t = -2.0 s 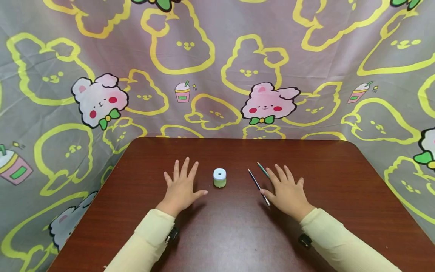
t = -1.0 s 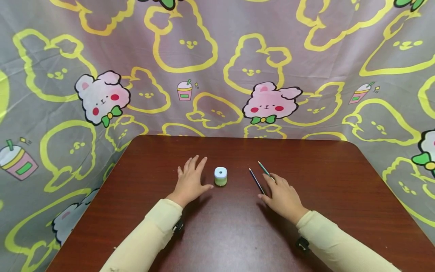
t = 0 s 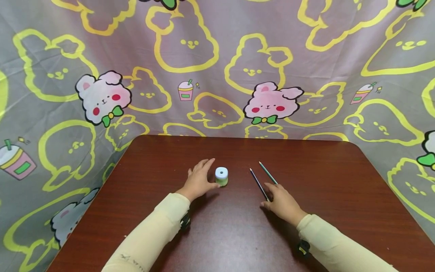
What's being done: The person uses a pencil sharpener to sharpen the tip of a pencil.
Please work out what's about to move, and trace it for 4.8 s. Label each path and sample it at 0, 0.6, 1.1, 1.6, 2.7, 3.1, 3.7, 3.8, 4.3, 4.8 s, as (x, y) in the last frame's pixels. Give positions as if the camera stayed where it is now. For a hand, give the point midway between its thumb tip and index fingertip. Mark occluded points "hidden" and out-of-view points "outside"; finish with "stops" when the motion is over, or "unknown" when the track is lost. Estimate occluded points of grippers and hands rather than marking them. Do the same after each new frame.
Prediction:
right hand: (264, 195) (263, 196) (263, 195) (265, 197) (267, 199) (266, 196) (271, 191) (272, 192) stops

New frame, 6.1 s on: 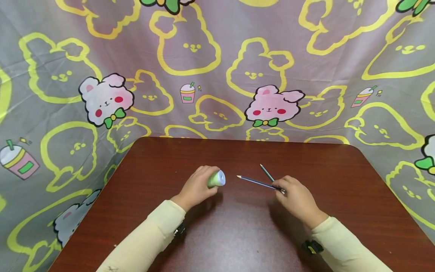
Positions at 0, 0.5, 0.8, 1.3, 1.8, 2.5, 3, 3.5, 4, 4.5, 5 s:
dark blue striped pencil: (260, 184) (259, 182) (256, 182) (252, 183) (248, 184) stops
left hand: (218, 179) (219, 180) (218, 181) (221, 183) stops
right hand: (275, 189) (274, 187) (271, 186) (267, 186) (264, 186) (260, 183) (260, 183) (257, 182) (257, 182) (261, 180) (261, 180)

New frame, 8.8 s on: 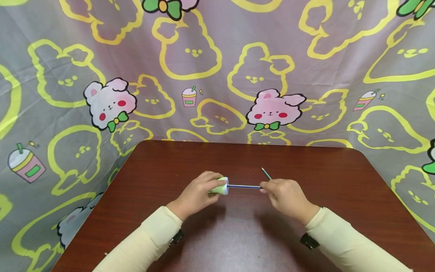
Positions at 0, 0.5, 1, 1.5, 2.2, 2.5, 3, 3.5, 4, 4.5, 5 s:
right hand: (259, 188) (258, 190) (261, 184) (260, 185) (261, 187) (259, 190) (256, 192) (259, 183) (260, 186) (259, 199) (255, 186)

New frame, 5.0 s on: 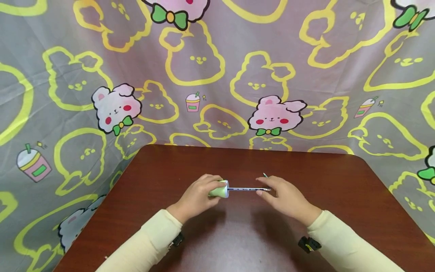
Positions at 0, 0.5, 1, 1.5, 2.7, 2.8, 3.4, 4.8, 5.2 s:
right hand: (257, 189) (262, 191) (261, 191) (263, 203) (260, 204) (261, 206) (256, 190) (257, 190) (258, 193)

